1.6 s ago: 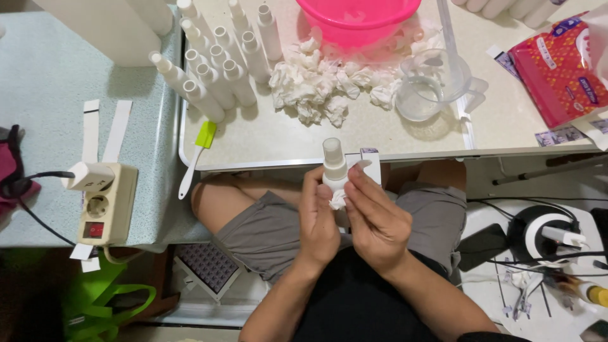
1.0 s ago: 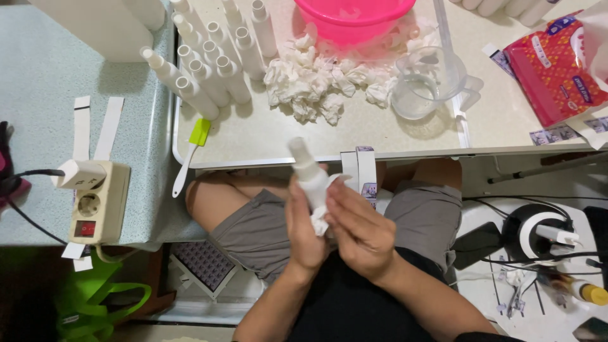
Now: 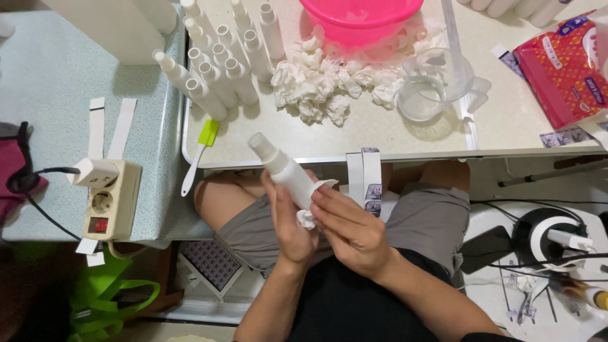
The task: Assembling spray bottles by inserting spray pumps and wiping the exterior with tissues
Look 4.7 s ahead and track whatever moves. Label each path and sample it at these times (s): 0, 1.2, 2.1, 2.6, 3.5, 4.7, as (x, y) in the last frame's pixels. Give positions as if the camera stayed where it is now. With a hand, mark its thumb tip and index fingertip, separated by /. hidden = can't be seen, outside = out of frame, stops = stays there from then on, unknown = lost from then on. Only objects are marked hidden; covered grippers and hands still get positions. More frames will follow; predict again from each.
white spray bottle: (291, 178) (341, 181) (349, 196) (367, 220) (367, 199) (391, 211)
crumpled white tissue: (308, 216) (341, 201) (369, 180) (410, 196) (388, 178) (428, 178)
left hand: (280, 194)/(284, 164) (320, 186)/(356, 174) (352, 202)/(339, 190) (357, 196)/(392, 225) (386, 207)/(365, 181) (393, 238)/(390, 215)
right hand: (314, 218)/(311, 211) (348, 200)/(348, 189) (376, 184)/(379, 165) (404, 191)/(365, 160) (378, 190)/(375, 153) (416, 190)/(409, 147)

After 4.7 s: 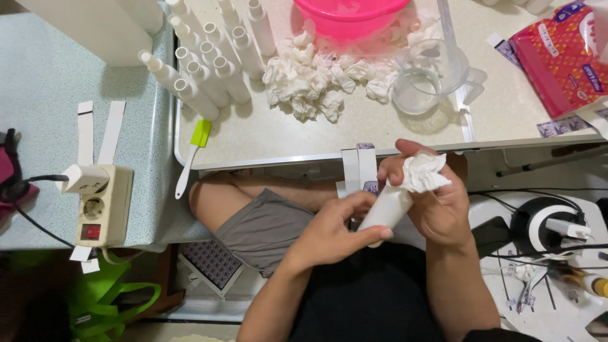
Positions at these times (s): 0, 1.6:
white spray bottle: (388, 207) (349, 187)
crumpled white tissue: (425, 173) (522, 89)
left hand: (390, 235)/(387, 212) (370, 216)/(362, 180)
right hand: (412, 185)/(405, 142) (485, 143)/(493, 137)

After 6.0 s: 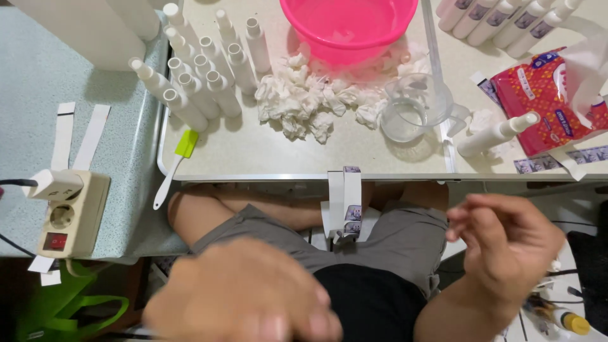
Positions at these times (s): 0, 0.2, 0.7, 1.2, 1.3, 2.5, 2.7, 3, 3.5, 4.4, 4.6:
white spray bottle: (494, 136) (494, 136) (494, 136) (494, 136) (494, 136) (473, 163) (379, 186) (355, 192) (338, 195) (331, 195) (331, 196)
small purple label sticker: (353, 213) (353, 213) (353, 213) (358, 211) (357, 211) (351, 221) (336, 219) (337, 215) stops
left hand: (270, 274)/(285, 263) (298, 185)/(303, 183) (346, 209)/(342, 196) (348, 214)/(346, 211) (358, 227)/(355, 223) (343, 218)/(335, 211) (334, 214)/(325, 207) (339, 212)/(327, 208) (339, 213)/(327, 213) stops
right hand: (479, 208)/(474, 200) (413, 191)/(411, 189) (360, 218)/(363, 199) (359, 220)/(346, 192) (361, 222)/(349, 193) (470, 175)/(463, 155) (397, 197)/(376, 172) (374, 214)/(354, 178) (348, 220)/(340, 177) (355, 208)/(336, 181) (353, 209)/(335, 182)

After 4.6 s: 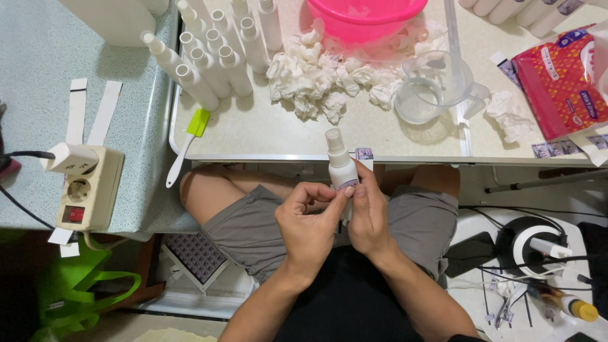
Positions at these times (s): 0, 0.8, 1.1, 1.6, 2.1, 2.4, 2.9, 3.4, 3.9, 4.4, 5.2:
white spray bottle: (343, 176) (348, 177) (350, 175) (349, 181) (355, 177) (357, 177) (344, 178) (353, 180) (361, 181) (361, 179) (365, 181)
small purple label sticker: (349, 186) (353, 187) (355, 186) (355, 190) (358, 187) (360, 186) (347, 186) (356, 188) (368, 187) (368, 184) (371, 190)
left hand: (351, 190)/(335, 195) (353, 194)/(335, 192) (352, 192)/(336, 188) (353, 193)/(334, 167) (357, 190)/(344, 160) (360, 189)/(345, 158) (340, 177)/(334, 160) (342, 179)/(339, 159) (338, 183)/(346, 164) (339, 184)/(345, 163) (349, 189)/(348, 162)
right hand: (365, 189)/(347, 162) (368, 187)/(350, 164) (371, 186)/(352, 164) (369, 186)/(342, 170) (375, 173)/(348, 169) (378, 170)/(356, 167) (362, 184)/(345, 163) (374, 175)/(350, 164) (376, 181)/(348, 168) (375, 182)/(346, 167) (394, 175)/(348, 177)

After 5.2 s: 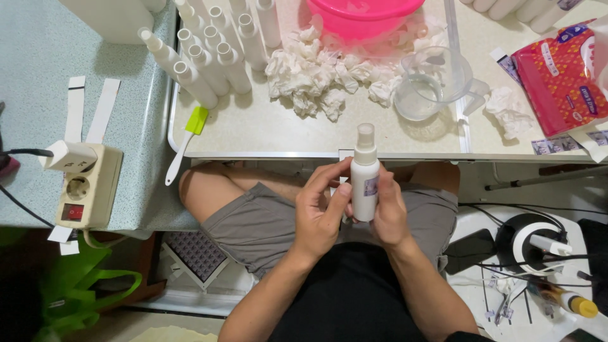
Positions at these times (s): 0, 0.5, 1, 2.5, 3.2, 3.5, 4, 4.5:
white spray bottle: (365, 177) (353, 176) (348, 171) (359, 178) (365, 180) (367, 182) (350, 176) (357, 180)
small purple label sticker: (371, 186) (354, 187) (348, 181) (366, 183) (370, 191) (372, 194) (351, 185) (359, 192)
left hand: (348, 184)/(347, 157) (338, 178)/(338, 153) (330, 178)/(336, 150) (324, 180)/(343, 160) (328, 183)/(350, 164) (332, 185)/(352, 166) (323, 177)/(341, 153) (323, 179)/(343, 157)
right hand: (393, 170)/(347, 173) (371, 172)/(343, 157) (360, 180)/(343, 158) (366, 187)/(345, 183) (385, 178)/(345, 188) (388, 177)/(344, 186) (367, 186)/(342, 164) (375, 184)/(340, 175)

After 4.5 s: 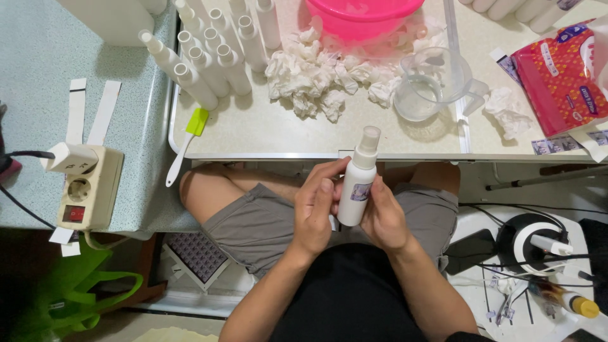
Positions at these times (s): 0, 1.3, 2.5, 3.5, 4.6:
white spray bottle: (358, 181) (375, 183) (376, 184) (435, 156) outside
small purple label sticker: (360, 192) hidden (384, 193) (440, 168) outside
left hand: (324, 179)/(344, 157) (334, 184)/(359, 168) (334, 185)/(359, 169) (316, 181)/(340, 189) (316, 207)/(325, 193)
right hand: (376, 184)/(341, 175) (380, 194)/(351, 186) (375, 194)/(352, 185) (457, 176)/(416, 140) (525, 4)/outside

